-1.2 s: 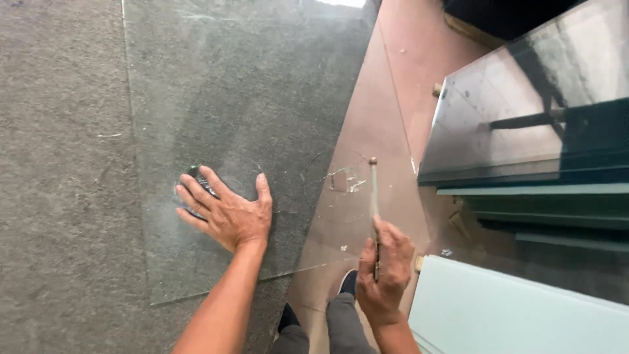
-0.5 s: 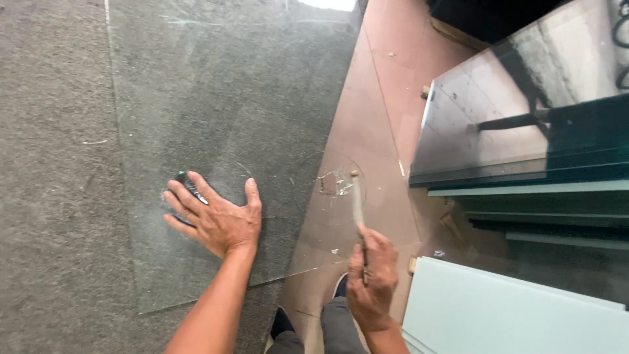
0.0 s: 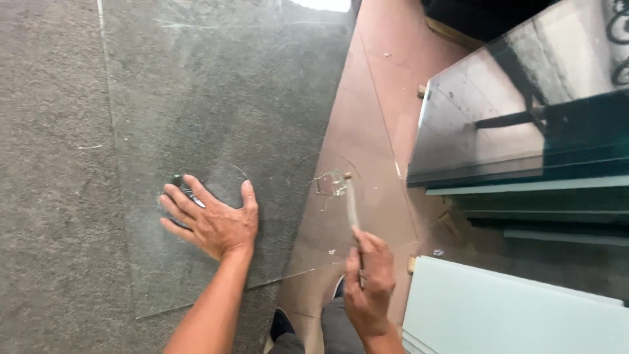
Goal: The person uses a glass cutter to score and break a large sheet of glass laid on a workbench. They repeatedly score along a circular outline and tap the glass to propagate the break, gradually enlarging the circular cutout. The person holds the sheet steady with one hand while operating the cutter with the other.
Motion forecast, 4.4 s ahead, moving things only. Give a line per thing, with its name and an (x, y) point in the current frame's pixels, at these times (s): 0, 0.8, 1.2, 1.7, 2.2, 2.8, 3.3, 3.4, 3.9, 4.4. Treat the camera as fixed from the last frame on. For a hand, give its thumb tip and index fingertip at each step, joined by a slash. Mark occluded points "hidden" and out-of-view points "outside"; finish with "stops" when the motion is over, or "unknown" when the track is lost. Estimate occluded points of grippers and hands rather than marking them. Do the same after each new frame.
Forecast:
metal glass cutter: (355, 228) (359, 230) (353, 230) (353, 233) (346, 226) (357, 221) (360, 221) (346, 226) (341, 230) (347, 225)
right hand: (353, 247)/(353, 228) (353, 252)/(352, 231) (346, 248)/(341, 234) (345, 251)/(340, 241) (340, 242)/(336, 234) (347, 245)/(343, 237) (349, 248)/(345, 239) (347, 248)/(342, 241) (343, 252)/(336, 247) (348, 246)/(343, 241)

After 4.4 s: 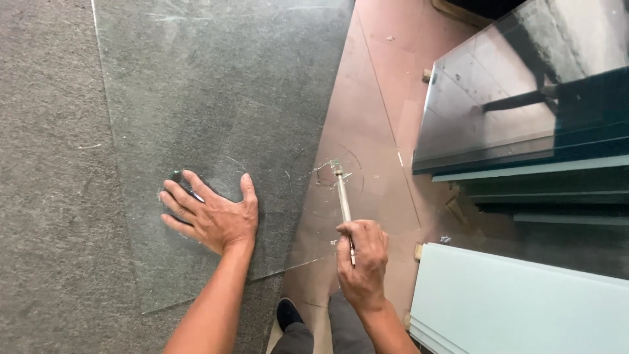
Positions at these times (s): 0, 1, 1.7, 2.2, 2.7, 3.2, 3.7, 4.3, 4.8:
metal glass cutter: (346, 216) (354, 219) (345, 214) (346, 216) (364, 219) (496, 228) (431, 191) (433, 184) (471, 108)
clear glass sheet with circular score: (248, 136) (246, 137) (247, 136) (243, 139) (249, 133) (249, 128) (260, 125) (273, 130) (290, 112)
left hand: (246, 175)/(184, 173) (246, 177)/(184, 173) (246, 175)/(184, 172) (244, 175)/(183, 172) (245, 175)/(184, 171) (242, 174)/(180, 172) (240, 191)/(179, 207) (357, 228)/(357, 227) (386, 204)/(392, 203)
right hand: (348, 238)/(342, 232) (351, 236)/(346, 230) (342, 233)/(337, 228) (344, 232)/(339, 228) (367, 243)/(364, 228) (529, 203)/(503, 221) (392, 169)/(402, 181) (390, 170)/(404, 172) (436, 110)/(443, 131)

